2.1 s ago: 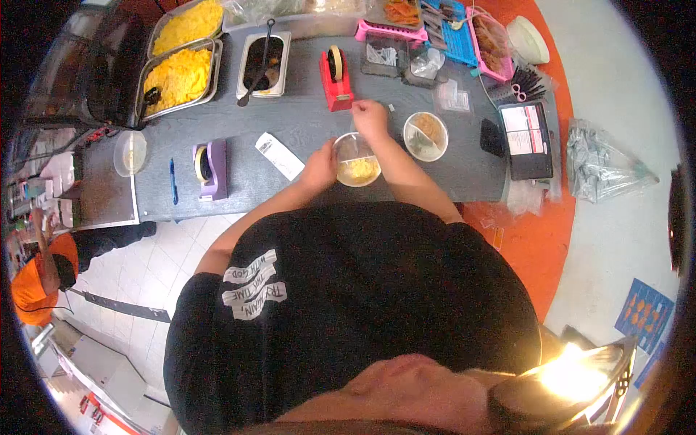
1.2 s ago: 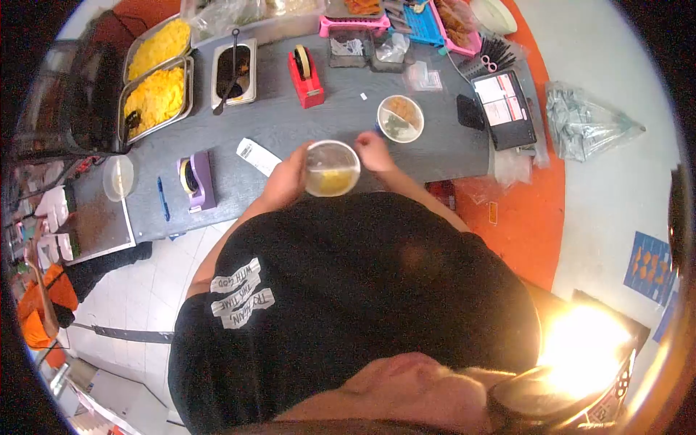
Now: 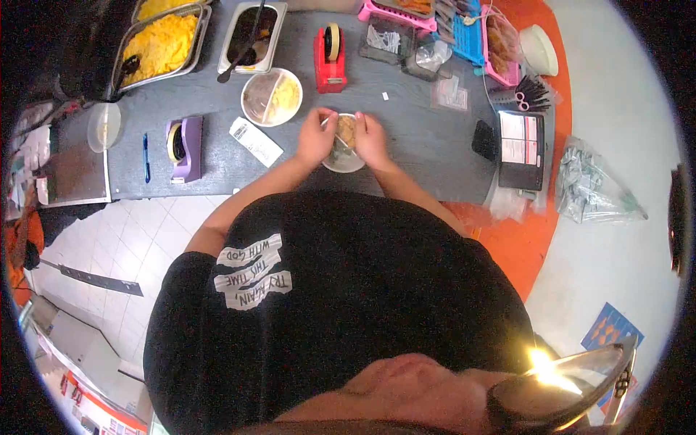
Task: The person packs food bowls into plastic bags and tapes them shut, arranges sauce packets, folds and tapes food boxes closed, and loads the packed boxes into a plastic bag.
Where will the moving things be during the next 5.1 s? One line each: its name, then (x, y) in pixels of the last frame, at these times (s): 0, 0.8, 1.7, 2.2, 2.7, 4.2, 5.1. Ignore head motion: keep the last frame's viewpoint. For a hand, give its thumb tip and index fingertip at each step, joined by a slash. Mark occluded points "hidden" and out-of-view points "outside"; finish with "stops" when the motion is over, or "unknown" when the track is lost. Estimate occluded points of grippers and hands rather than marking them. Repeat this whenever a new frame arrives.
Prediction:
divided bowl with brown and green food: (345, 144) (336, 112) (339, 120) (341, 127) (340, 128) (339, 168) (335, 163)
left hand: (335, 118)/(330, 117) (334, 134)/(326, 100) (315, 111)/(309, 115) (326, 103)/(319, 106) (320, 103)/(313, 113) (324, 149)/(324, 146) (318, 143)/(315, 141)
right hand: (356, 115)/(353, 125) (350, 103)/(345, 108) (355, 97)/(354, 98) (348, 97)/(345, 104) (346, 87)/(327, 103) (340, 109)/(334, 111) (336, 150)/(329, 141)

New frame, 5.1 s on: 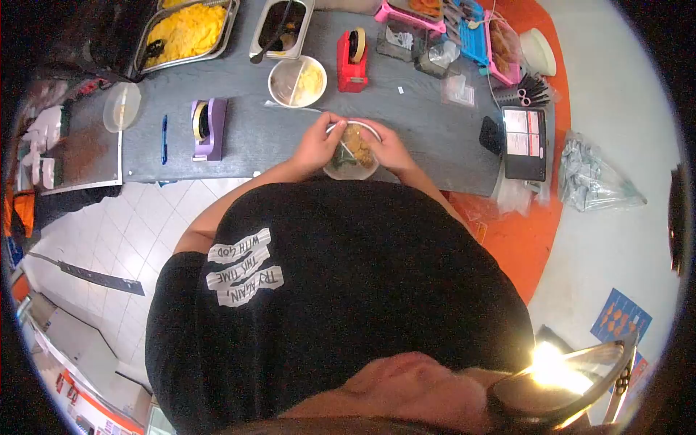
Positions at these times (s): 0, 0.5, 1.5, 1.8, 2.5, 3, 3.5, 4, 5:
divided bowl with brown and green food: (352, 151) (345, 147) (326, 124) stops
white paper receipt: (291, 107) (291, 107) (315, 135) (312, 136) (320, 132) (315, 128) stops
left hand: (344, 123)/(341, 123) (332, 116)/(329, 113) (309, 154)/(309, 130) (304, 149)/(304, 128) (306, 160)/(298, 125) (305, 154)/(299, 145) (350, 158)/(341, 146) (377, 149)/(369, 134) (368, 141)/(363, 126)
right hand: (361, 131)/(353, 124) (356, 123)/(350, 129) (365, 82)/(357, 85) (360, 92)/(359, 93) (305, 144)/(313, 148) (356, 128)/(369, 130) (522, 142)/(536, 140) (511, 136)/(522, 126) unknown

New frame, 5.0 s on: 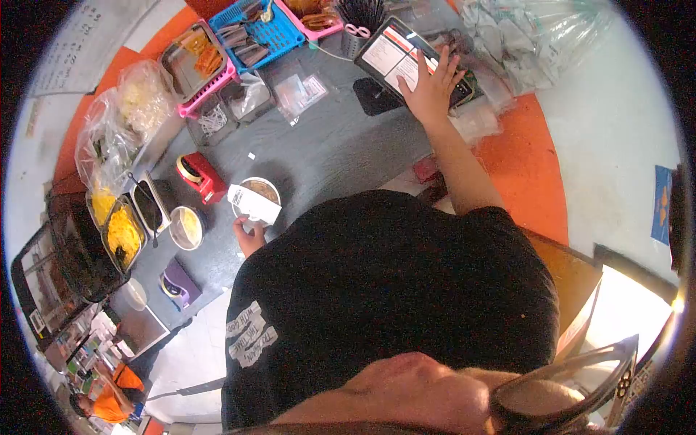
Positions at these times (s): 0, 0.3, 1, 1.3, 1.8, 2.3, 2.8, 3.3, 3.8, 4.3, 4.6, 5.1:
clear plastic carrier bag: hidden hidden hidden hidden hidden (481, 128) (511, 125) (378, 131) (322, 157) (300, 249) (330, 275) (343, 277)
left hand: (257, 222)/(244, 217) (256, 224)/(243, 217) (215, 237)/(204, 236) (228, 233)/(211, 229) (246, 228)/(229, 223) (266, 188)/(250, 175) (318, 163)/(319, 144) (284, 155)/(308, 130) (289, 183)/(300, 185) (308, 258)/(313, 259) (312, 284)/(313, 290) (346, 272)/(340, 266)

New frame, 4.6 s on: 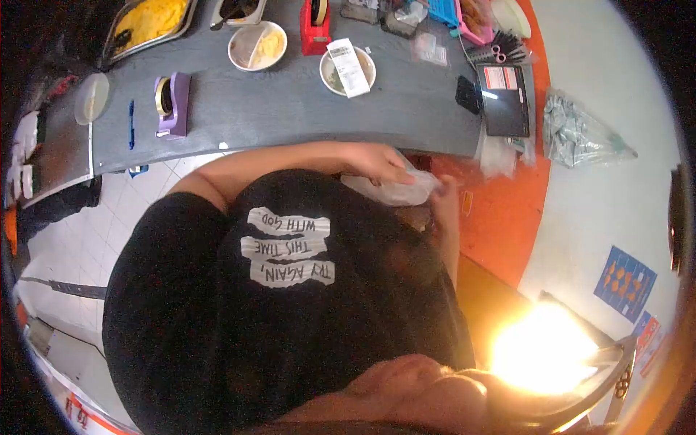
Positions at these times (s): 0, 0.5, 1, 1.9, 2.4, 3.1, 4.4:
divided bowl with yellow food: (258, 47) (258, 47) (258, 47) (258, 47) (255, 49) (268, 112) (263, 100)
clear plastic carrier bag: (397, 187) (403, 199) (395, 200) (311, 132) (259, 111) stops
left hand: (409, 175)/(395, 185) (437, 185)/(434, 177) (349, 135)/(352, 123) (232, 143)/(240, 137) (218, 145)/(213, 111) (219, 137)/(208, 91) (217, 138)/(204, 96)
right hand: (432, 184)/(432, 186) (436, 187)/(438, 188) (460, 207)/(453, 209) (392, 105)/(390, 100) (276, 49)/(277, 46) (292, 101)/(285, 87) (328, 52)/(349, 28)

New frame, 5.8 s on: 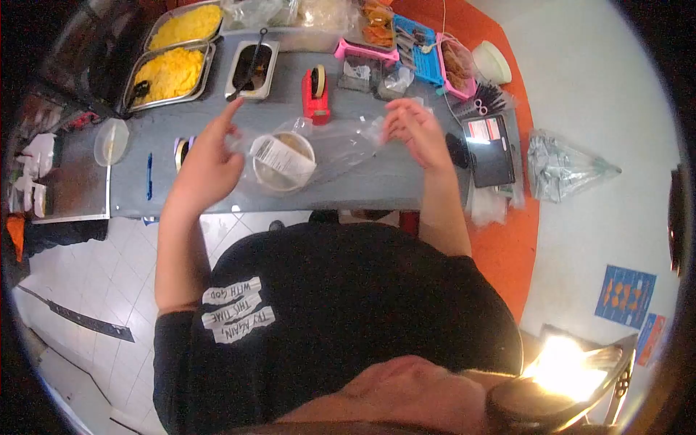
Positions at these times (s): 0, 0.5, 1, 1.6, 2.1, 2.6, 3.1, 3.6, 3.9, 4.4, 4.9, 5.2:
divided bowl with brown and green food: (284, 162) (284, 162) (284, 162) (284, 162) (284, 162) (284, 162) (284, 162) (282, 170) (301, 219) (285, 185) (320, 130) (281, 168)
white paper receipt: (283, 160) (283, 160) (283, 160) (283, 160) (283, 160) (283, 160) (283, 160) (283, 165) (285, 171) (290, 179) (313, 97) hidden
clear plastic carrier bag: (308, 158) (309, 153) (311, 150) (311, 154) (306, 165) (285, 162) (285, 187) (284, 182) (309, 226) (288, 185) (334, 144) (307, 158)
clear disposable plastic glove: (398, 79) (392, 85) (399, 77) (402, 76) (409, 66) (397, 120) (397, 120) (397, 120) (397, 120) (397, 120) (397, 120) (395, 114)
left hand: (233, 154)/(239, 101) (236, 165)/(228, 120) (238, 161)/(228, 120) (248, 175)/(244, 134) (251, 186)/(252, 147) (254, 206)/(256, 159) (246, 209)/(245, 160) (266, 146)/(267, 127) (293, 184)/(314, 171) (280, 152)/(295, 158) (319, 119)/(320, 115) (297, 160)/(295, 140)
right hand: (400, 105)/(387, 106) (397, 83)/(396, 81) (413, 68)/(413, 66) (422, 67)/(423, 67) (439, 59)/(439, 60) (323, 160)/(311, 152) (346, 159)/(355, 138) (292, 144)/(289, 124) (328, 195)/(336, 172) (360, 195)/(388, 153) (370, 187)/(372, 128) (370, 128)/(380, 111)

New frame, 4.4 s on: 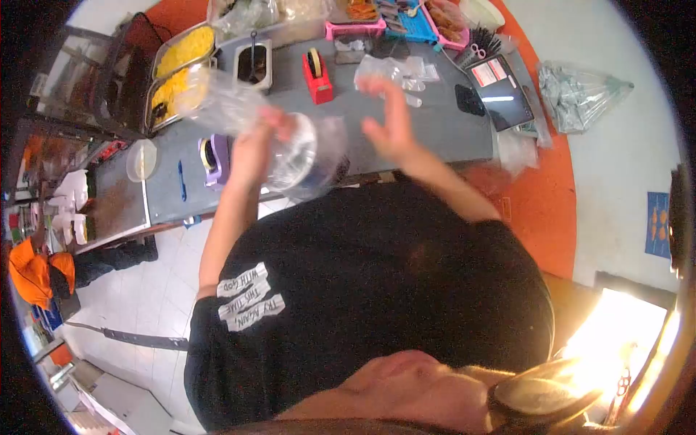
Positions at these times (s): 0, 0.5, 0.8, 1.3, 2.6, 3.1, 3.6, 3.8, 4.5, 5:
divided bowl with brown and green food: (291, 152) (306, 93) (290, 143) (287, 146) (304, 151) stops
white paper receipt: (296, 147) (295, 70) hidden hidden hidden hidden hidden hidden hidden hidden
clear plastic carrier bag: (283, 141) (307, 91) (306, 123) (307, 129) (313, 152) (302, 155) (305, 152) (310, 151) (307, 142) (307, 143)
clear disposable plastic glove: (391, 75) (391, 75) (388, 73) (399, 16) (383, 39) stops
left hand: (268, 114)/(284, 118) (283, 72)/(284, 69) (296, 126)/(291, 111) (304, 135)/(297, 122) (301, 147)/(306, 136) (302, 147)/(307, 135) (305, 146)/(309, 131) (302, 144)/(304, 134) (307, 139)/(302, 137) (307, 146)/(305, 144)
right hand: (347, 133)/(361, 89) (356, 125)/(347, 76) (371, 93)/(375, 75) (392, 34)/(399, 26) (309, 122)/(309, 122) (314, 140)/(315, 134) (317, 144)/(314, 133) (315, 144)/(316, 135) (314, 144)/(318, 141) (320, 141)/(319, 136)

